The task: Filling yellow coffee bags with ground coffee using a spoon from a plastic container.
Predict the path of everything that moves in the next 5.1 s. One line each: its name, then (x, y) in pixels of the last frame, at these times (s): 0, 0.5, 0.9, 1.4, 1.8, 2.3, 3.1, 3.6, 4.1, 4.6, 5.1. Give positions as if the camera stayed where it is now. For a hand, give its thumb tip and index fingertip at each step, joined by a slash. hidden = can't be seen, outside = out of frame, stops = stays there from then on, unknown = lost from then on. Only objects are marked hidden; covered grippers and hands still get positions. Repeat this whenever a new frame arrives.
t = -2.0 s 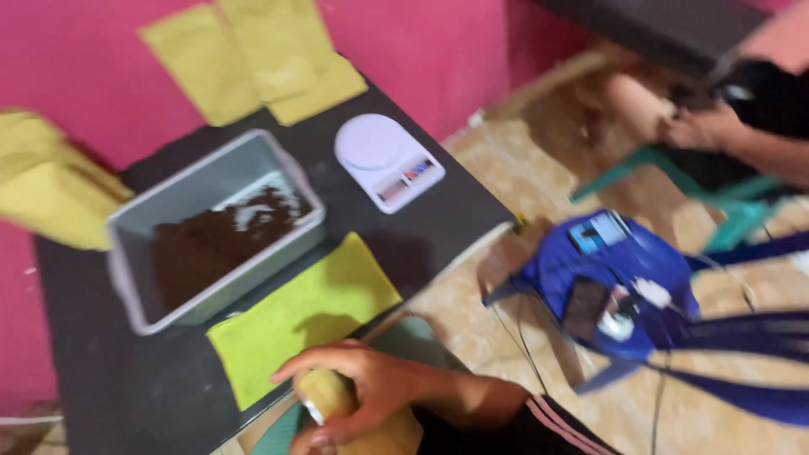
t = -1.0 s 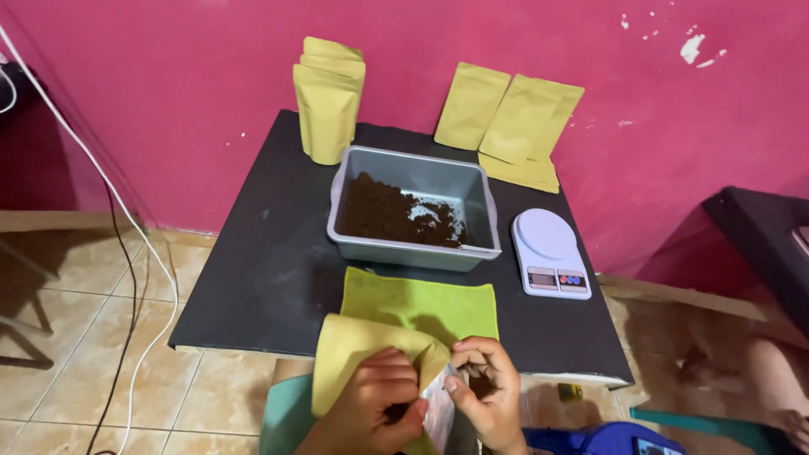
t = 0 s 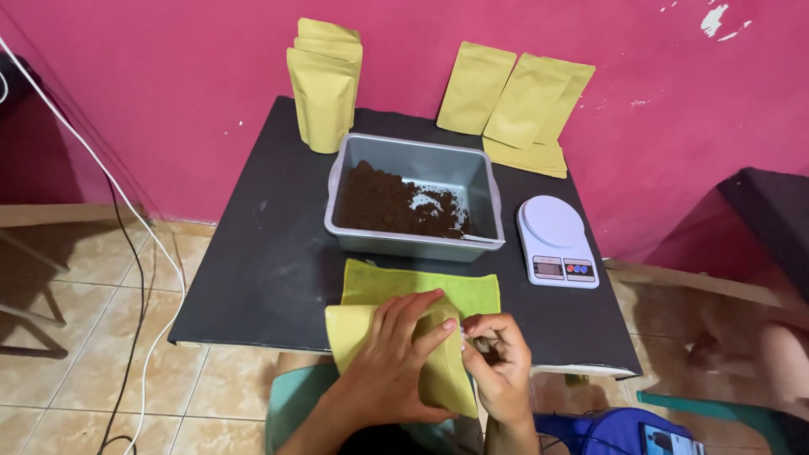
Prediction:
yellow foil-lined coffee bag: (398, 354) (392, 339) (384, 327) (386, 316) (391, 322) (401, 323) (388, 338) (357, 316) (351, 311) (355, 312) (358, 321)
white plastic spoon: (478, 238) (478, 238) (478, 238) (478, 238) (478, 238) (478, 238) (478, 238) (478, 238) (457, 225) (449, 186) (426, 215)
left hand: (451, 410)/(453, 324) (441, 377)/(449, 315) (445, 375)/(452, 316) (447, 352)/(446, 310) (438, 356)/(450, 319) (442, 341)/(461, 306) (427, 385)/(387, 272) (366, 331)/(321, 251) (330, 293)/(359, 253) (332, 293)/(361, 267) (331, 293)/(361, 269)
right hand: (465, 351)/(473, 334) (459, 346)/(458, 335) (431, 378)/(446, 317) (446, 360)/(445, 359) (456, 357)/(454, 319) (440, 364)/(451, 306) (411, 425)/(423, 292) (430, 375)/(440, 280) (473, 228)/(480, 226) (475, 195)/(477, 191) (445, 222)/(436, 224)

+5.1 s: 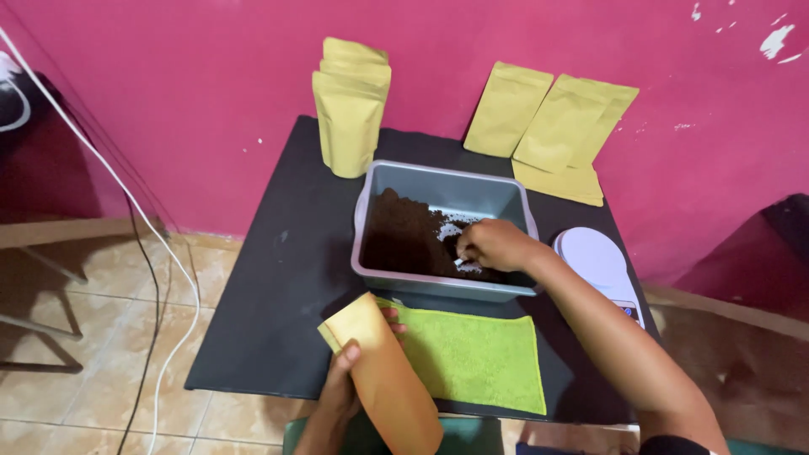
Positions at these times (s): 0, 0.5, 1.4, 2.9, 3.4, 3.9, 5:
yellow foil-lined coffee bag: (386, 377) (380, 305) (408, 265) (427, 282) (402, 351) (397, 386) (377, 367)
white plastic spoon: (461, 259) (486, 224) (505, 187) (517, 186) (487, 265) (489, 302) (479, 257)
gray plastic container of ground coffee: (444, 233) (444, 233) (444, 233) (444, 233) (444, 233) (444, 233) (450, 266)
left hand: (357, 348)/(386, 313) (450, 312)/(403, 218) (469, 279)/(446, 218) (480, 272)/(420, 196) (459, 333)/(404, 249) (456, 381)/(417, 287) (416, 371)/(312, 317)
right hand: (475, 257)/(466, 258) (496, 221)/(498, 221) (524, 183)/(520, 186) (550, 170)/(581, 129) (491, 258)/(501, 256) (499, 294)/(507, 297) (486, 253)/(479, 250)

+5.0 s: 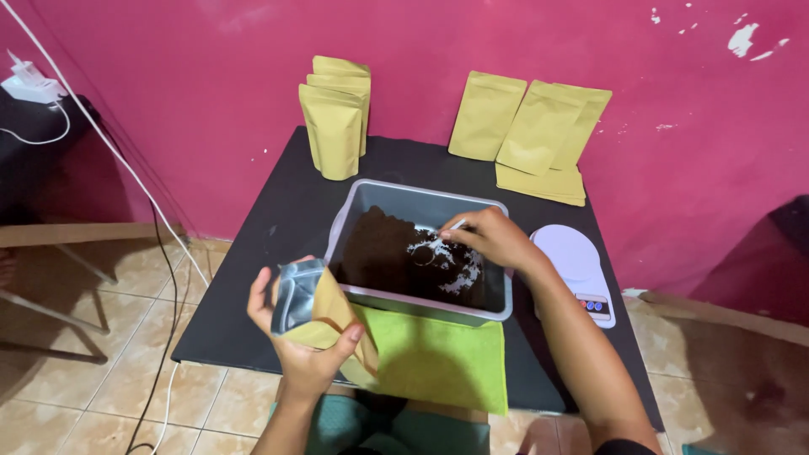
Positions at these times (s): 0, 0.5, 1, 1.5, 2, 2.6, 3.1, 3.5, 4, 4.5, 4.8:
yellow foil-lined coffee bag: (324, 318) (356, 292) (352, 302) (356, 303) stops
white plastic spoon: (439, 240) (436, 261) (415, 253) (453, 247) (475, 277) (433, 260) (475, 261) (467, 275) (471, 274) (439, 274) (434, 270)
left hand: (360, 326)/(270, 273) (397, 307)/(315, 276) (402, 327)/(309, 295) (403, 329)/(326, 294) stops
right hand: (447, 237)/(444, 236) (437, 251)/(437, 258) (434, 253)/(422, 251) (466, 244)/(457, 243) (471, 271)/(473, 271) (433, 251)/(432, 252) (481, 258)/(478, 255) (469, 278)/(464, 273) (472, 276)/(470, 274) (454, 272)/(448, 275) (448, 266)/(444, 268)

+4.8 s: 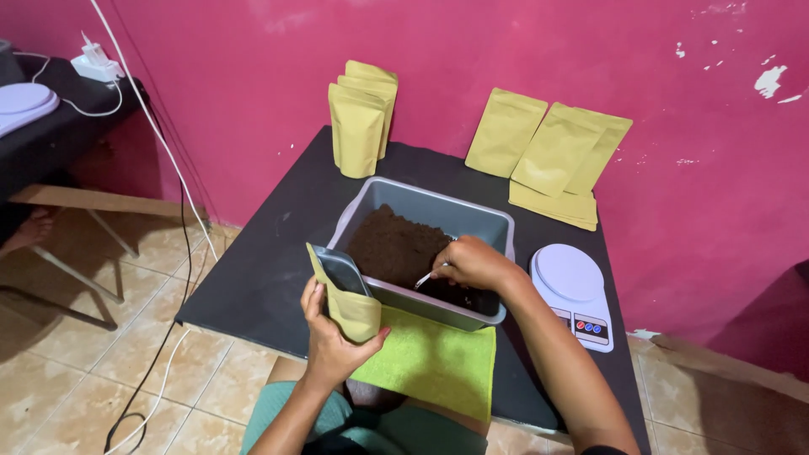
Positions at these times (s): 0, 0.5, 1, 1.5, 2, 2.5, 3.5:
white plastic spoon: (427, 277) (424, 270) (427, 263) (439, 244) (445, 265) (451, 238) (480, 259)
right hand: (441, 273)/(437, 276) (440, 259)/(443, 260) (447, 251)/(453, 253) (460, 242)/(463, 239) (469, 260)/(461, 259) (471, 233)/(478, 237) (500, 248)/(501, 242)

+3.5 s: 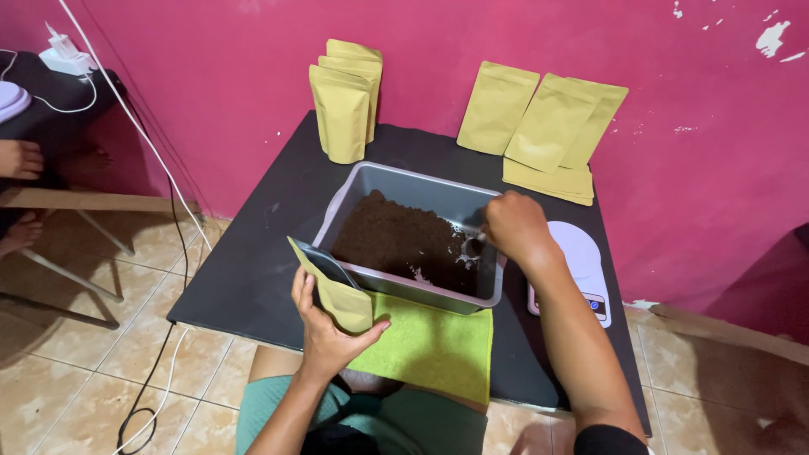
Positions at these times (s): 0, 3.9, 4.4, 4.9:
white plastic spoon: (477, 240) (473, 223) stops
right hand: (497, 229)/(498, 223) (485, 207)/(490, 215) stops

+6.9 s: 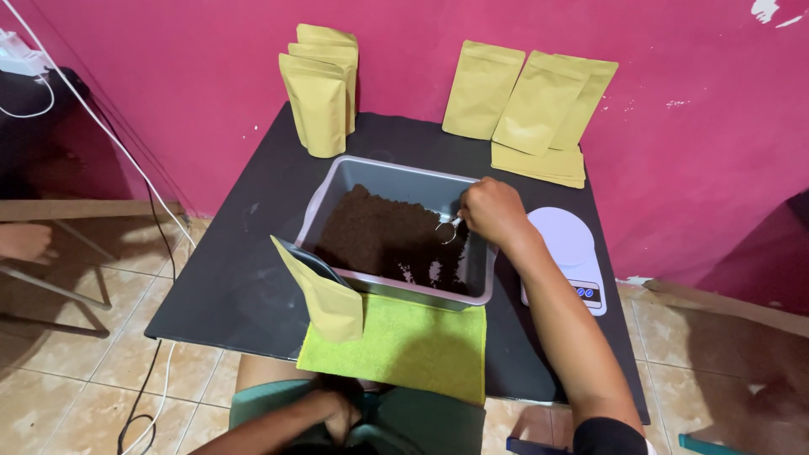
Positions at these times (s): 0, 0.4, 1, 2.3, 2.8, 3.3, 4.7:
yellow foil-lined coffee bag: (326, 293) (326, 293) (326, 293) (326, 293) (326, 293) (326, 293) (340, 281)
white plastic spoon: (454, 224) (460, 233) (419, 232) (456, 226) (435, 216) (431, 218) (413, 228)
left hand: (334, 446)/(336, 435) (346, 433)/(353, 423) (345, 421)/(347, 418) unknown
right hand: (467, 212)/(470, 209) (481, 218)/(475, 215) (431, 221)/(434, 218) (465, 216)/(473, 211) (444, 212)/(451, 212) (445, 210)/(446, 211) (423, 221)/(427, 223)

